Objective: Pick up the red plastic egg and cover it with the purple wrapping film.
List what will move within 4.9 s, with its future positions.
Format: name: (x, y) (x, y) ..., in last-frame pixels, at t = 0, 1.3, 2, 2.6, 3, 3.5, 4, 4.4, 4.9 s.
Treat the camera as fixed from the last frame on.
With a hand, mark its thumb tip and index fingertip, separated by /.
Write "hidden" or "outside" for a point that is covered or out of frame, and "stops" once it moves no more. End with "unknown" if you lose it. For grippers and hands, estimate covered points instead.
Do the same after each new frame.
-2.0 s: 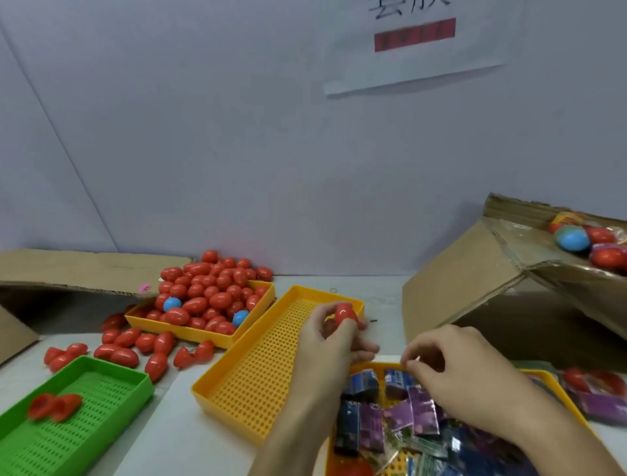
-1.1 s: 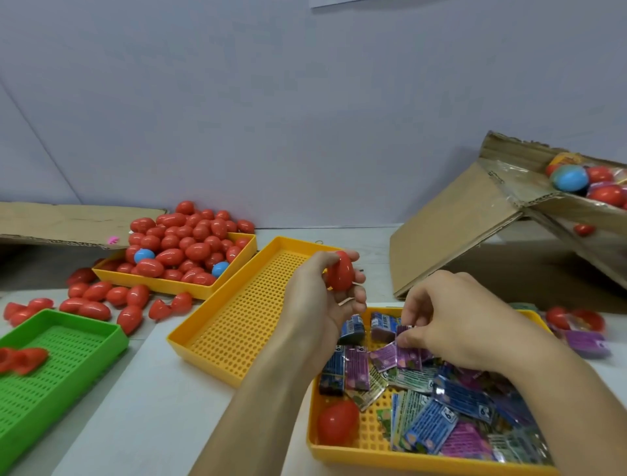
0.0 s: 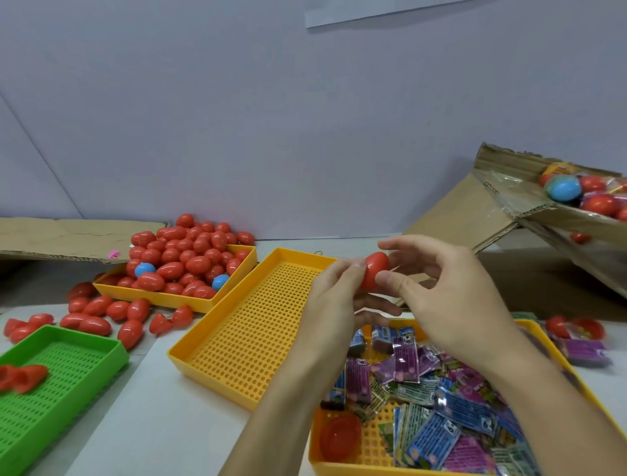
red plastic egg: (374, 272) (350, 275) (347, 295) (342, 285) (326, 279) (342, 284) stops
purple wrapping film: (406, 361) (403, 348) (396, 287) (394, 281) (373, 268) (389, 272) (394, 264) (386, 267) (383, 271)
left hand: (358, 259)/(382, 271) (348, 265)/(355, 264) (373, 259)/(366, 283) (388, 269)/(382, 300) (363, 255)/(370, 282) (386, 261)/(382, 294) (384, 263)/(389, 289) (390, 269)/(384, 264) (374, 266)/(382, 274)
right hand: (375, 270)/(374, 243) (387, 319)/(400, 333) (399, 265)/(395, 285) (396, 251)/(393, 289) (397, 248)/(384, 272) (395, 240)/(376, 267) (405, 249)/(391, 258) (399, 249)/(379, 268) (395, 252)/(379, 277)

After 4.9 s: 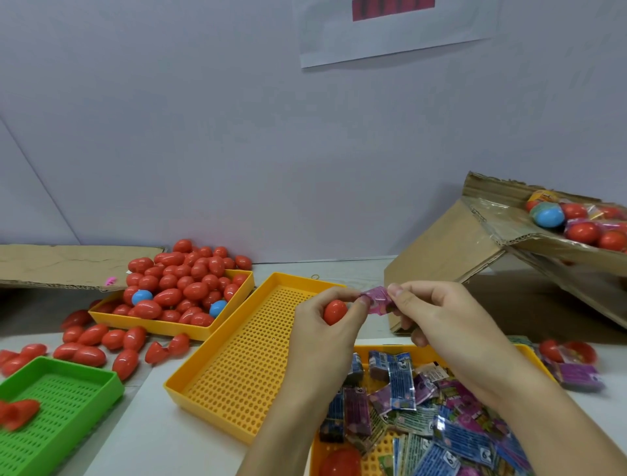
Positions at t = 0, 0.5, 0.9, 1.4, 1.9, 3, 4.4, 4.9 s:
purple wrapping film: (378, 300) (379, 299) (375, 304) (378, 305) (378, 317) (378, 288) (372, 296) (373, 299)
left hand: (369, 294)/(377, 302) (372, 295)/(379, 306) (367, 296)/(375, 303) (368, 301)/(381, 301) (368, 313)/(381, 314) (375, 284)/(359, 303) (375, 295)/(368, 295) (374, 295)/(369, 297)
right hand: (389, 280)/(374, 305) (389, 282)/(373, 292) (386, 286)/(368, 303) (386, 287)/(371, 297) (380, 286)/(372, 285) (384, 292)/(369, 273) (405, 286)/(384, 279) (395, 291)/(373, 296)

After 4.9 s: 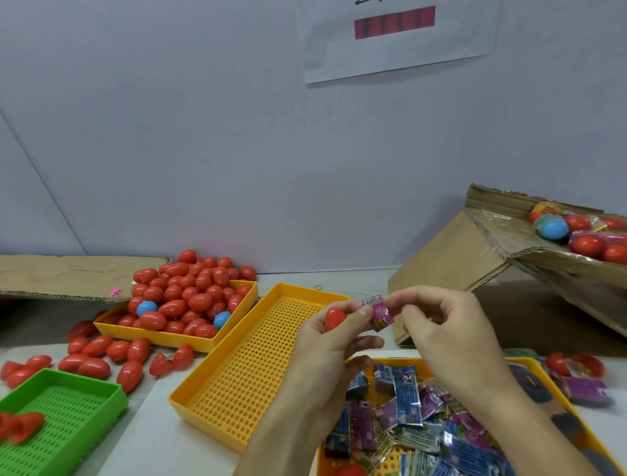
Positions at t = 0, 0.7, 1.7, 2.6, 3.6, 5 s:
red plastic egg: (335, 319) (341, 321) (331, 319) (348, 317) (363, 316) (367, 318)
purple wrapping film: (378, 312) (390, 306) (378, 317) (398, 305) (389, 302) (389, 316)
left hand: (379, 309)/(373, 310) (385, 310)/(383, 305) (364, 302)/(371, 310) (358, 319)/(360, 312) (357, 299)/(369, 312) (382, 313)/(376, 310)
right hand: (400, 304)/(378, 309) (396, 286)/(385, 291) (391, 289)/(370, 302) (407, 291)/(402, 288) (399, 290)/(391, 286) (387, 296)/(382, 301)

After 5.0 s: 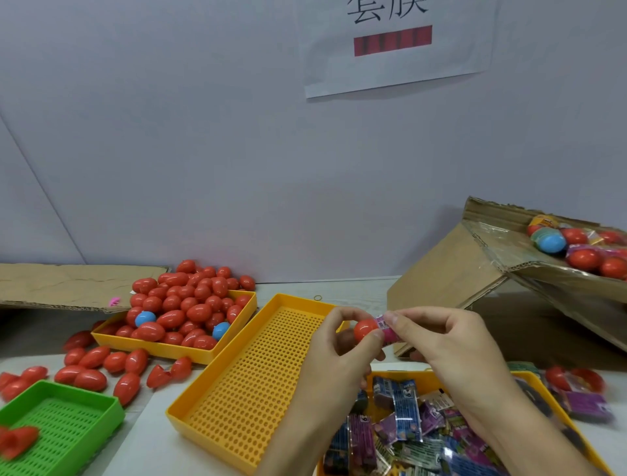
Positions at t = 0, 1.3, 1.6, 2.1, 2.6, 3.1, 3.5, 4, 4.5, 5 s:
purple wrapping film: (388, 330) (377, 313) (372, 311) (373, 315) (372, 317) (367, 315) (367, 323) (369, 320) (371, 328) (361, 319)
left hand: (381, 327)/(376, 323) (381, 320)/(376, 313) (377, 318)/(368, 310) (370, 312)/(368, 313) (366, 313)/(381, 319) (380, 315)/(399, 324) (355, 305)/(389, 322) (362, 302)/(388, 321) (373, 311)/(400, 330) (379, 311)/(398, 332)
right hand: (387, 310)/(381, 314) (388, 315)/(383, 304) (360, 338)/(373, 301) (354, 341)/(367, 310) (352, 342)/(365, 308) (359, 343)/(359, 303) (356, 348)/(355, 304) (357, 340)/(355, 297) (360, 346)/(361, 303) (361, 340)/(357, 294)

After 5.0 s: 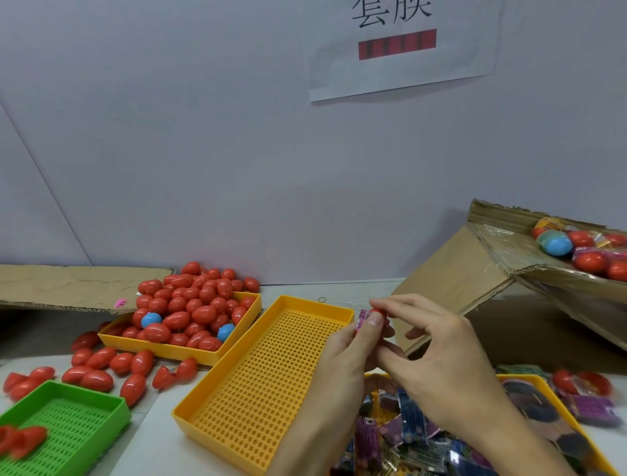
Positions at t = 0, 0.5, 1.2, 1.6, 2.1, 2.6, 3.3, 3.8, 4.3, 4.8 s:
red plastic egg: (373, 323) (376, 325) (373, 334) (374, 326) (372, 327) (373, 325) (376, 324) (370, 338) (482, 226) (554, 247)
purple wrapping film: (366, 321) (374, 327) (372, 335) (373, 328) (371, 324) (373, 324) (375, 325) (368, 339) (486, 223) (552, 245)
left hand: (385, 313)/(404, 335) (367, 307)/(399, 330) (364, 310)/(397, 336) (358, 309)/(389, 327) (367, 328)/(393, 328) (365, 319)/(388, 323) (369, 319)/(399, 329) (379, 332)/(389, 332) (525, 221)/(474, 222) (326, 265)/(325, 262)
right hand: (366, 343)/(362, 296) (364, 345)/(365, 296) (363, 353)/(359, 303) (360, 348)/(364, 297) (355, 354)/(359, 299) (366, 349)/(366, 300) (363, 342)/(364, 295) (378, 319)/(371, 297) (396, 339)/(387, 356) (379, 333)/(371, 330)

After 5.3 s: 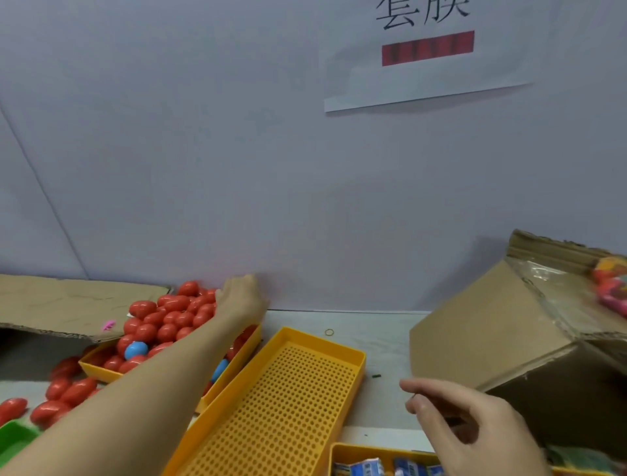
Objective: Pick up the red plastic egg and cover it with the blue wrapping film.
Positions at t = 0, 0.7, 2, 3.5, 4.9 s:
red plastic egg: hidden hidden (355, 308) (375, 427) (364, 426)
blue wrapping film: outside outside outside outside (416, 425)
left hand: (259, 298)/(253, 289) (253, 299)/(253, 290) (366, 310)/(352, 299) (359, 436)/(394, 412) (417, 403)/(417, 433)
right hand: (405, 407)/(394, 404) (415, 402)/(405, 397) (429, 400)/(418, 399) (421, 469)/outside (423, 452)/(427, 460)

